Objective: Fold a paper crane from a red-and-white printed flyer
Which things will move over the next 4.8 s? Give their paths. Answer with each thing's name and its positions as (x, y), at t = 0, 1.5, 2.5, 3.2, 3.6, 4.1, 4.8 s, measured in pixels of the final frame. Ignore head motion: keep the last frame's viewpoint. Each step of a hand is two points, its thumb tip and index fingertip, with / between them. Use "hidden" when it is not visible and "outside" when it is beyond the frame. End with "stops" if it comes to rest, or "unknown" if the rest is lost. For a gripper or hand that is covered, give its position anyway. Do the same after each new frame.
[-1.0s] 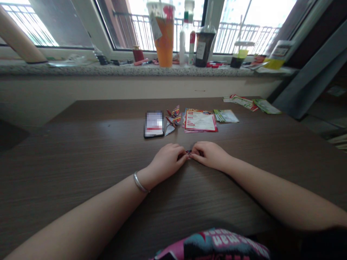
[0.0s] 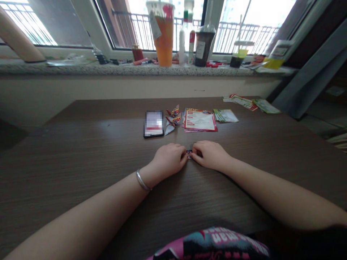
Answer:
left hand: (187, 155)/(182, 158) (185, 159)/(187, 159) (183, 161)/(183, 163) (184, 161)/(183, 161) (185, 161)/(187, 159) (185, 160)/(186, 159) (187, 159)/(184, 156)
right hand: (191, 154)/(196, 156) (195, 158)/(192, 159) (200, 158)/(199, 161) (201, 160)/(199, 161) (195, 159)/(198, 158) (194, 158)/(194, 155) (194, 156)/(193, 155)

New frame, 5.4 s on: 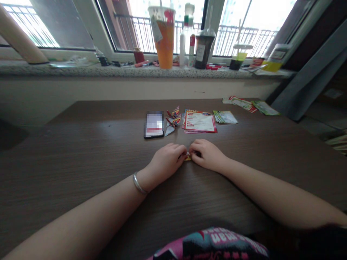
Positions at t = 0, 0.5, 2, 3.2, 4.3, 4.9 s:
folded red-and-white printed flyer: (188, 156) (187, 157) (189, 155) (192, 163) (191, 165) (190, 166)
left hand: (184, 156)/(184, 156) (184, 154)/(184, 156) (186, 154)/(184, 154) (187, 162)/(186, 164) (186, 166)/(185, 168) (185, 164)/(190, 170)
right hand: (192, 154)/(192, 156) (192, 153)/(192, 154) (193, 154)/(193, 152) (198, 161)/(196, 161) (198, 166)/(195, 164) (196, 170)/(193, 168)

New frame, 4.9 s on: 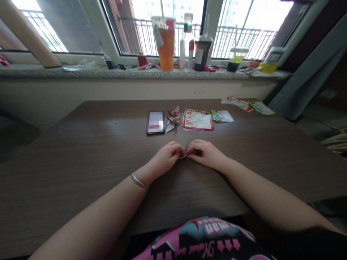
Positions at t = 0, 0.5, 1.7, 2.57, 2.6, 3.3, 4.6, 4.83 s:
left hand: (180, 152)/(184, 157) (184, 154)/(185, 156) (183, 154)/(183, 157) (183, 159)/(184, 159) (183, 159)/(184, 159) (183, 160)/(183, 159) (180, 160)/(181, 160) (180, 160)/(182, 160)

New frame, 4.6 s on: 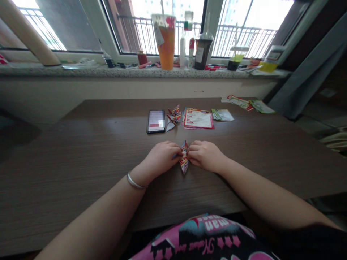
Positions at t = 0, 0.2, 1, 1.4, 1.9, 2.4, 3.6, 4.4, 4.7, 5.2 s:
left hand: (181, 157)/(182, 157) (180, 158)/(183, 157) (183, 159)/(182, 158) (181, 159)/(182, 157) (182, 156)/(181, 156) (182, 154)/(182, 155) (182, 153)/(179, 150) (182, 152)/(183, 150) (183, 152)/(187, 145) (183, 154)/(185, 147)
right hand: (189, 159)/(188, 159) (191, 158)/(189, 159) (191, 157)/(189, 158) (190, 157)/(189, 157) (190, 157)/(188, 157) (187, 154)/(188, 155) (188, 153)/(190, 150) (187, 154)/(188, 154) (188, 153)/(189, 151) (187, 154)/(186, 150)

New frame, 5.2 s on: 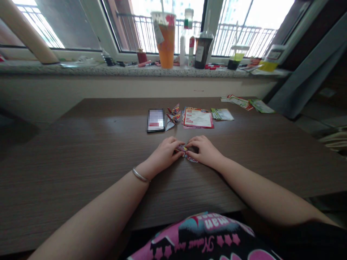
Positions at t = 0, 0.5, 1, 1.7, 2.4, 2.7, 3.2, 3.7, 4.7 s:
left hand: (182, 153)/(185, 146) (183, 154)/(186, 149) (184, 154)/(185, 150) (184, 153)/(183, 153) (185, 159)/(184, 159) (183, 155)/(184, 157) (181, 153)/(183, 156) stops
right hand: (186, 153)/(186, 149) (187, 153)/(187, 151) (189, 150)/(188, 150) (191, 153)/(189, 152) (189, 159)/(189, 157) (189, 156)/(189, 156) (191, 154)/(187, 153) (191, 152)/(187, 152) (189, 151)/(188, 152)

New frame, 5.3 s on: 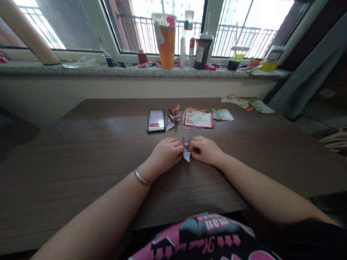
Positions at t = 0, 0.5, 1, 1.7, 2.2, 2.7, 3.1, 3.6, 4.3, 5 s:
left hand: (182, 154)/(183, 153) (180, 154)/(182, 154) (181, 155)/(181, 154) (184, 151)/(182, 155) (184, 151)/(180, 153) (184, 152)/(182, 153) (185, 152)/(184, 151) (185, 152)/(183, 149) (184, 153)/(185, 144) (178, 152)/(177, 151)

